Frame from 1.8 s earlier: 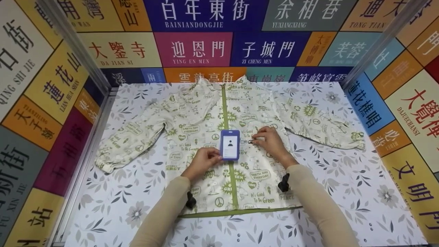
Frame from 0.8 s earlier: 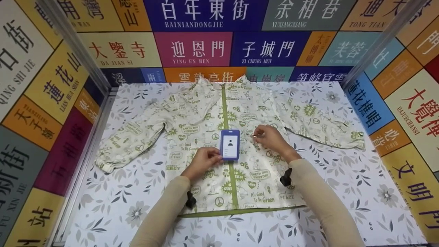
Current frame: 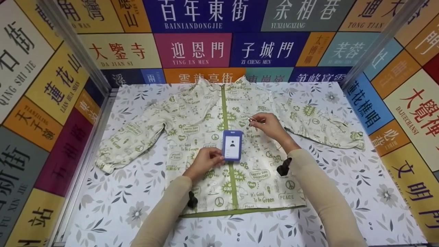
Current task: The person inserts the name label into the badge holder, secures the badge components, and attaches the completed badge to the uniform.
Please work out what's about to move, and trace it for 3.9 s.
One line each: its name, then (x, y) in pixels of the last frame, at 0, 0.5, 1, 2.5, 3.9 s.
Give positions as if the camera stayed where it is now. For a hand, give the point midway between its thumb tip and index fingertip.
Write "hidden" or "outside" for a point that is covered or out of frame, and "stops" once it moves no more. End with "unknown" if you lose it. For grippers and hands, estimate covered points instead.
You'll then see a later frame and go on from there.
small metal badge clip: (251, 122) (245, 119) (242, 120) (241, 121) (237, 120)
right hand: (254, 119) (248, 113) (244, 113) (242, 114) (239, 115)

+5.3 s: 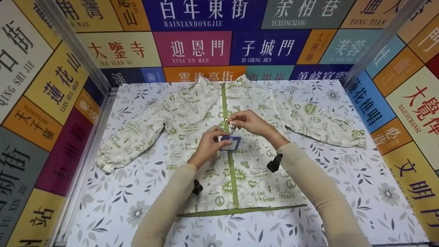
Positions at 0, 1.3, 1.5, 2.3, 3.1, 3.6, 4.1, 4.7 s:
blue badge holder with name card: (230, 143) (228, 148) (227, 147) (226, 150) (222, 154) (219, 151) (217, 149) (214, 148)
small metal badge clip: (232, 127) (228, 128) (228, 127) (226, 128) (223, 132) (220, 128) (217, 127) (212, 127)
left hand: (236, 135) (234, 131) (235, 131) (233, 131) (227, 134) (223, 131) (216, 128) (203, 121)
right hand: (234, 121) (232, 120) (232, 120) (230, 120) (223, 122) (222, 119) (221, 118) (216, 118)

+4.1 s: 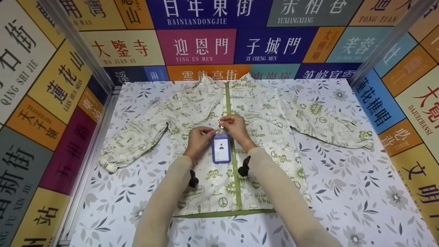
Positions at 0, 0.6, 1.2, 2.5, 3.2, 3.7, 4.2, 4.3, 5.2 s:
blue badge holder with name card: (221, 149) (217, 148) (216, 148) (213, 148) (213, 148) (212, 147) stops
small metal badge clip: (221, 127) (216, 127) (213, 127) (207, 127) (207, 126) (205, 126) (203, 125) stops
left hand: (220, 128) (207, 121) (202, 118) (206, 118) (206, 118) (205, 118) stops
right hand: (225, 118) (219, 118) (218, 118) (213, 119) (212, 118) (211, 118) (213, 116) (213, 115) (208, 115)

